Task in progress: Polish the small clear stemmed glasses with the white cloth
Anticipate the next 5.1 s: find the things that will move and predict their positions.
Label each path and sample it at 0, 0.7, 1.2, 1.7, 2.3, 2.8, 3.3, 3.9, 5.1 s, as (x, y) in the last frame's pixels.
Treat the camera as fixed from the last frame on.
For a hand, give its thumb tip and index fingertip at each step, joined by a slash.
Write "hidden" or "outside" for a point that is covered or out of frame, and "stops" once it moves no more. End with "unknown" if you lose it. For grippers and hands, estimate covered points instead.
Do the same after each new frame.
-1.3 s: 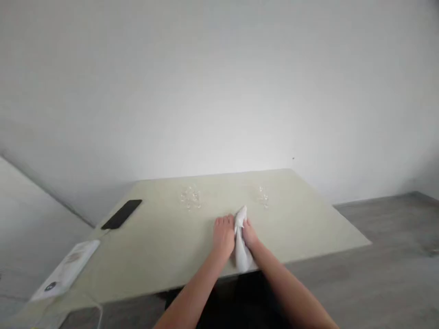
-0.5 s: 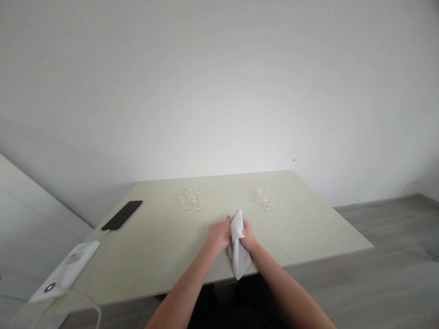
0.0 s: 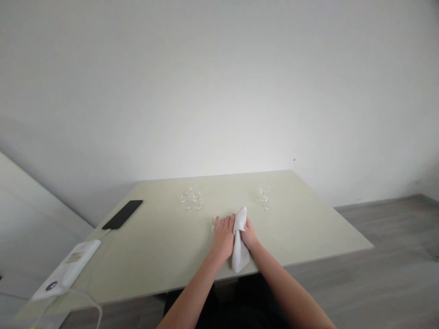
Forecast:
white cloth: (240, 241) (239, 243) (237, 246) (236, 243) (231, 241) (232, 241) (236, 241) (236, 241) (235, 250)
left hand: (232, 230)/(235, 216) (229, 230)/(229, 221) (231, 234)/(229, 224) unknown
right hand: (236, 221)/(235, 219) (233, 224)/(233, 219) (232, 225)/(232, 218) (231, 226)/(231, 220) (232, 224)/(230, 220) (236, 220)/(232, 220) (233, 225)/(232, 222) (230, 229)/(230, 225) (227, 242)/(228, 241)

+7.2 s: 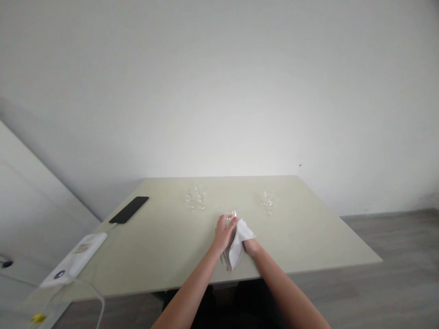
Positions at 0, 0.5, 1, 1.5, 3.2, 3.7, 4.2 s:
white cloth: hidden (232, 244) (236, 253) (241, 254) hidden hidden hidden
small clear stemmed glass: (231, 220) (226, 221) (232, 223) (233, 222) (265, 210) (272, 209) (274, 213)
left hand: (235, 219)/(232, 216) (234, 221)/(228, 214) (235, 224)/(231, 215) (236, 223)/(235, 217) (277, 220)/(268, 203) (283, 217)/(273, 206) (236, 214)/(229, 208)

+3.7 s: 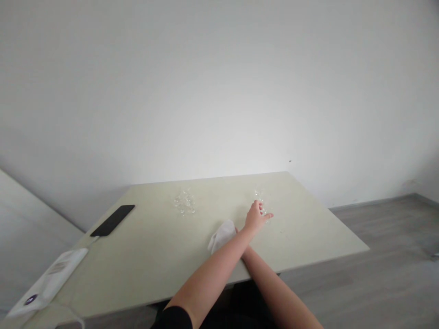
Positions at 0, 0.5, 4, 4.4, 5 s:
white cloth: hidden hidden (218, 220) (224, 227) (218, 218)
small clear stemmed glass: (191, 204) (191, 204) (206, 215) stops
left hand: (274, 215)/(263, 205) (224, 217)/(217, 211) (210, 217)/(213, 212) (212, 213)/(216, 205) (212, 216)/(215, 210)

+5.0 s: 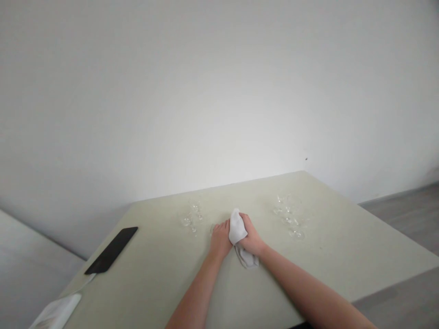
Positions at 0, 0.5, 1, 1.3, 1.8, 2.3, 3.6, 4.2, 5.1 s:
white cloth: (240, 236) (240, 237) (240, 238) (240, 238) (240, 239) (247, 243) stops
right hand: (235, 235)/(235, 216) (235, 236)/(236, 213) (235, 234)/(234, 223) (235, 235)/(234, 224) (236, 233)/(234, 225) (240, 219)/(235, 224) (238, 223)/(235, 228) (240, 222)/(238, 223) (237, 225)/(236, 226)

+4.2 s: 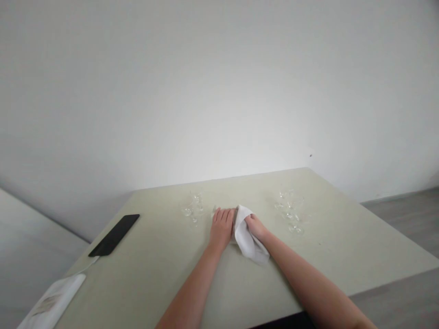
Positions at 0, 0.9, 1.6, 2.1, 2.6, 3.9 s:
white cloth: (247, 236) (246, 238) (242, 241) (246, 239) (239, 233) (250, 242)
left hand: (232, 220)/(235, 210) (231, 224)/(235, 214) (229, 222)/(232, 219) (230, 221)/(233, 214) (225, 217)/(226, 212) (233, 221)/(236, 220)
right hand: (241, 215)/(238, 216) (238, 218)/(237, 219) (235, 229)/(234, 223) (238, 221)/(237, 222) (240, 217)/(232, 215) (241, 228)/(246, 230)

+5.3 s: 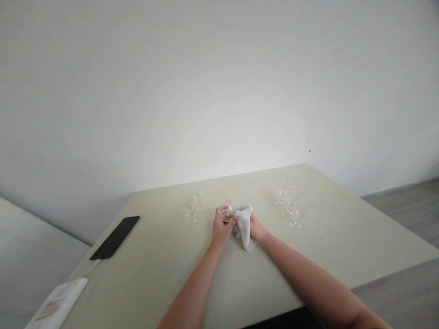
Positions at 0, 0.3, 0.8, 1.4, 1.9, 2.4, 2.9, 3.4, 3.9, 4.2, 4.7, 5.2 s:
white cloth: (244, 226) (245, 227) (241, 232) (242, 238) (242, 234) (241, 236) (242, 237) (245, 236) (247, 223) (245, 228) (243, 241) (245, 254)
small clear stemmed glass: (228, 214) (228, 213) (231, 213) (230, 213) (231, 211) (229, 212) (231, 213) (232, 213) (221, 208) (227, 211) (221, 209) (238, 210)
left hand: (237, 217)/(229, 208) (237, 216)/(226, 208) (232, 214)/(229, 206) (225, 210)/(230, 205) (225, 211)/(232, 207) (233, 216)/(232, 208) (237, 216)/(234, 210) (238, 217)/(236, 213) (218, 209)/(217, 201) (237, 218)/(227, 202) (230, 213)/(217, 200) (241, 223)/(239, 218)
right hand: (236, 220)/(236, 213) (235, 221)/(235, 221) (235, 224)/(236, 220) (233, 229)/(232, 230) (232, 225)/(229, 227) (230, 230)/(229, 229) (231, 224)/(228, 223) (233, 227)/(231, 229) (241, 209)/(236, 215) (235, 214)/(232, 217) (235, 237)/(231, 236) (238, 254)/(231, 251)

